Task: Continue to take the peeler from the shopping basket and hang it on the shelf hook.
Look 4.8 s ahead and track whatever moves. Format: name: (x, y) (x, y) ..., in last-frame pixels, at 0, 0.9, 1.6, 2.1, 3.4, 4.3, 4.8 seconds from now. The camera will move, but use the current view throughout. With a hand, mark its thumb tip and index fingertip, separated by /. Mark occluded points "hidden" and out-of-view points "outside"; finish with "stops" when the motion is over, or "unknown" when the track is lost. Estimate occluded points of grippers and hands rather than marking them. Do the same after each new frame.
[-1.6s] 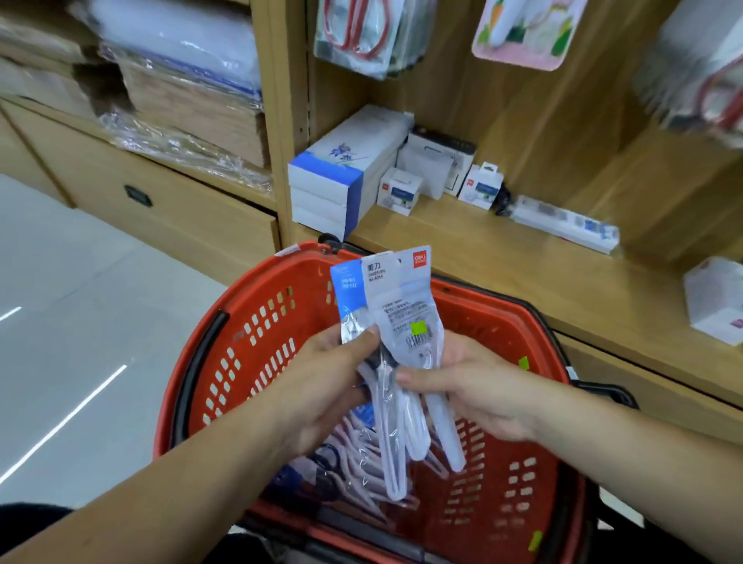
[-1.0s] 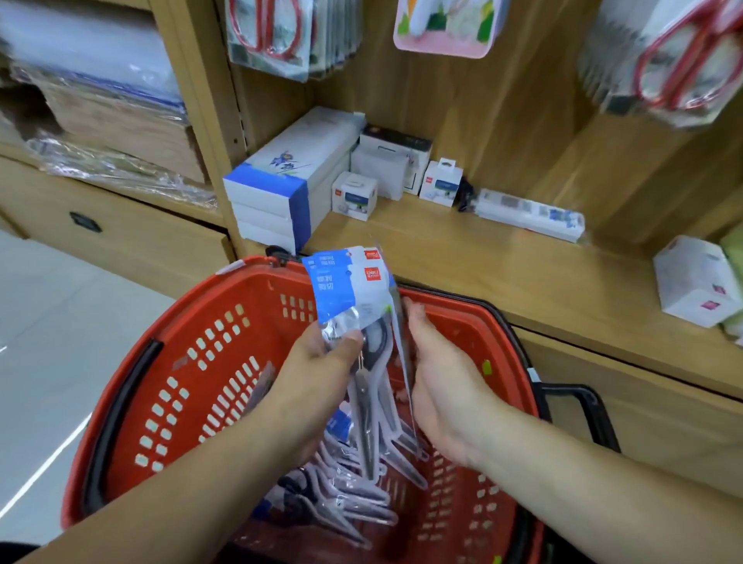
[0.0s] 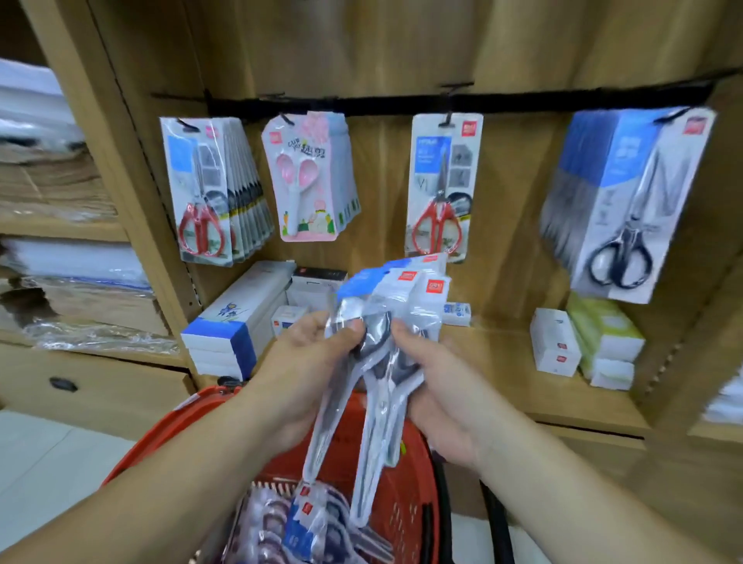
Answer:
bagged gray-handled scissors: (352, 361) outside outside outside hidden hidden hidden
bunch of bagged gray-handled scissors: (401, 366) outside outside outside outside outside outside
left hand: (361, 326)/(370, 326) outside outside outside outside outside outside
right hand: (387, 325)/(374, 312) outside outside outside outside outside outside

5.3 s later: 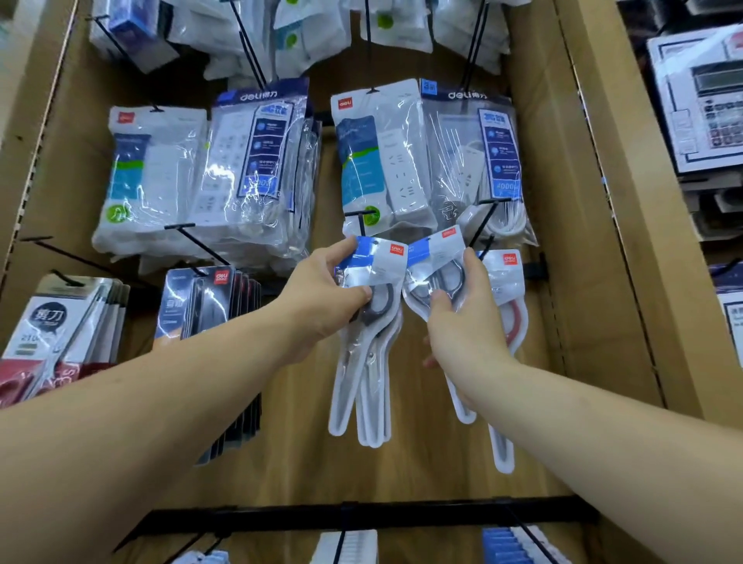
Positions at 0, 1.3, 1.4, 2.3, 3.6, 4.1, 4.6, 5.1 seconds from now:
bunch of bagged gray-handled scissors: (442, 308) (368, 330) (369, 328) (366, 329) (332, 400) hidden hidden hidden
left hand: (369, 288)/(353, 235) (349, 305)/(348, 249) (353, 300)/(350, 240) (350, 311)/(343, 252) outside unknown
right hand: (440, 289)/(467, 241) (367, 310)/(398, 246) (367, 313)/(400, 240) (362, 327)/(379, 241) outside unknown

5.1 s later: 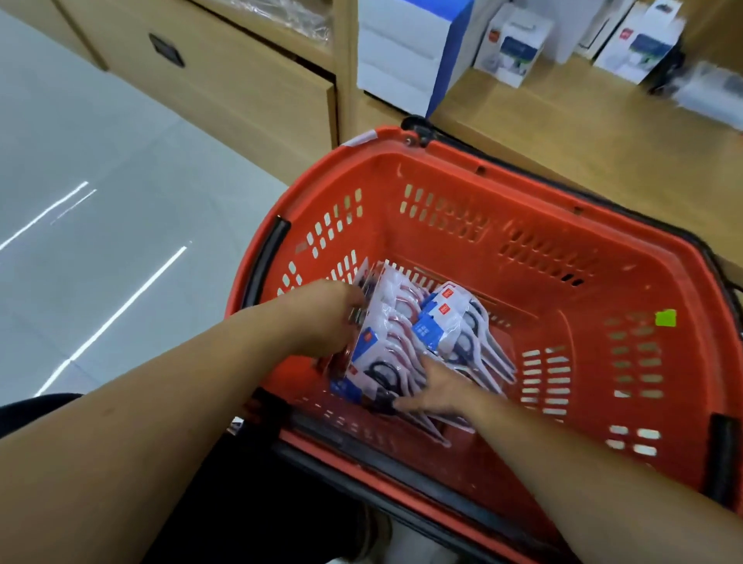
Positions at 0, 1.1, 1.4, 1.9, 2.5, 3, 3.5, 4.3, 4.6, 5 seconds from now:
bagged dark-handled scissors: (383, 381) (463, 343) (577, 304) (664, 279) (692, 268) outside (625, 197) hidden hidden hidden
bagged gray scissors with yellow sticker: hidden (455, 277) (581, 219) (703, 223) (735, 215) outside (677, 164) hidden hidden hidden
bunch of bagged red-handled scissors: (392, 343) (494, 288) (653, 255) outside outside outside outside hidden hidden hidden
left hand: (352, 323)/(366, 308) (447, 295)/(400, 349) (540, 264)/(528, 303) (596, 236)/(583, 198) (620, 199)/(620, 149) (695, 178)/(677, 138) (603, 122)/(602, 98) unknown
right hand: (390, 406)/(415, 357) (465, 336)/(468, 279) (575, 302)/(583, 232) (715, 221)/(655, 188) outside outside outside unknown

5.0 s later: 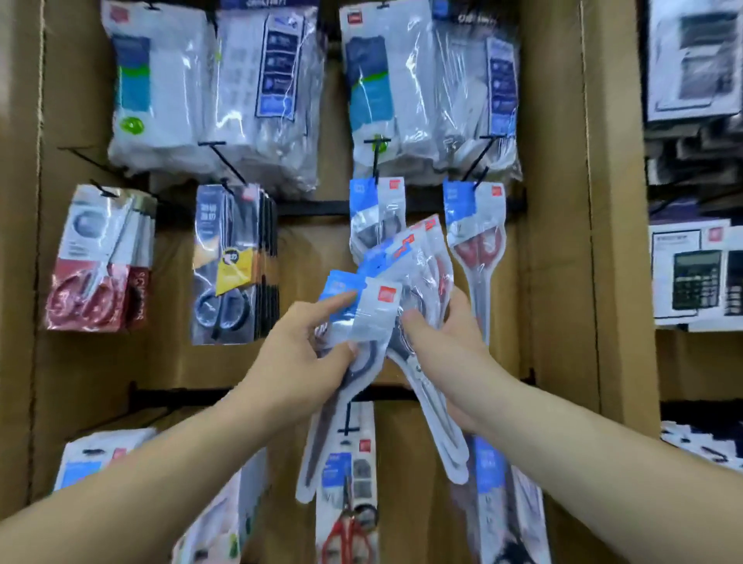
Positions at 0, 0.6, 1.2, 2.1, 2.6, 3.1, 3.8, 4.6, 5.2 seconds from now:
bagged dark-handled scissors: (348, 370) (370, 231) (378, 230) (379, 222) (379, 222) hidden hidden hidden hidden
bagged gray scissors with yellow sticker: (416, 343) (427, 232) (445, 253) (460, 262) (396, 239) (384, 235) (381, 244) (376, 231) (376, 231)
bunch of bagged red-handled scissors: (437, 308) (449, 210) (470, 217) (499, 236) (481, 256) (456, 245) (458, 243) (496, 267) (513, 239)
left hand: (351, 341)/(352, 289) (373, 208)/(368, 160) (379, 204)/(372, 162) (447, 229)/(428, 236) (392, 219)/(376, 177) (376, 208)/(380, 157) (376, 198)/(380, 162) (484, 231)/(459, 227) (488, 202)/(487, 162)
right hand: (409, 310)/(420, 284) (424, 197)/(449, 173) (449, 224)/(463, 205) (461, 230)/(482, 211) (476, 229)/(492, 219) (449, 215)/(479, 203) (448, 216)/(469, 201) (513, 218)/(507, 220) (530, 211)/(544, 196)

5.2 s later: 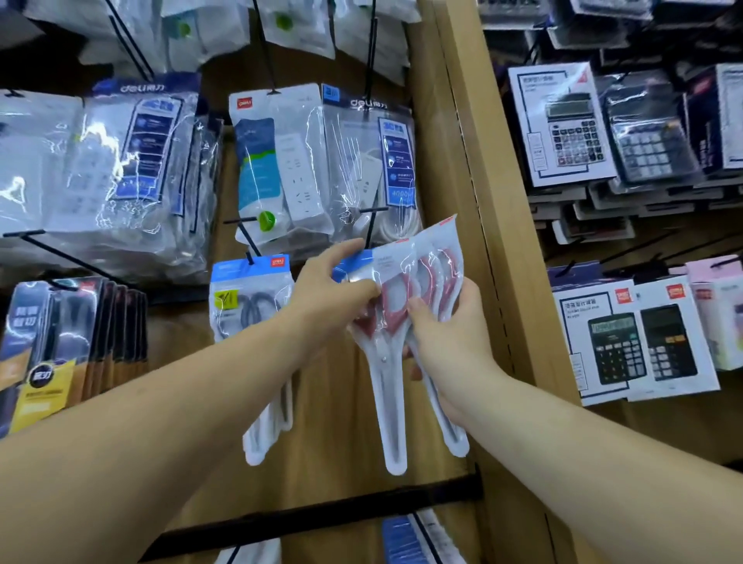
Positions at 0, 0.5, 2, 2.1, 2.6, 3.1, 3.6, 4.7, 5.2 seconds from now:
bunch of bagged red-handled scissors: (406, 326) (412, 327) (414, 322) (405, 323) (410, 331) (462, 339) (401, 332) (367, 339) (365, 363)
left hand: (372, 284)/(368, 239) (388, 283)/(364, 234) (376, 260)/(366, 221) (370, 261)/(370, 227) (376, 266)/(372, 226) (369, 304)/(358, 259) (364, 267)/(367, 240) (354, 330)/(346, 286) outside
right hand: (417, 292)/(432, 273) (422, 296)/(440, 280) (413, 292)/(416, 291) (410, 291)/(405, 295) (416, 297)/(418, 298) (459, 323)/(456, 314) (394, 316)/(414, 258) (374, 343)/(387, 285) outside

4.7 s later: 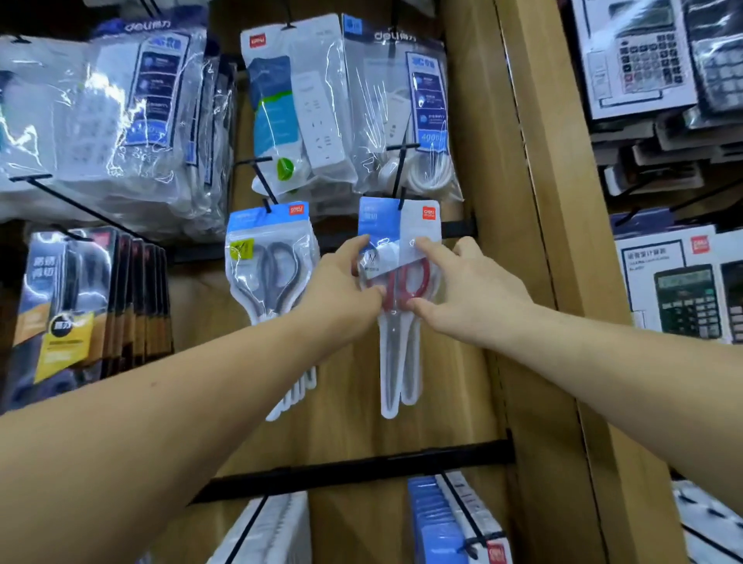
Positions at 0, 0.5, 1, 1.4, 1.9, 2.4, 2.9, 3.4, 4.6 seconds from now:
bunch of bagged red-handled scissors: (397, 291) (396, 313) stops
left hand: (381, 285)/(371, 238) outside/(327, 554) unknown
right hand: (404, 299)/(417, 236) (320, 549)/(364, 544) unknown

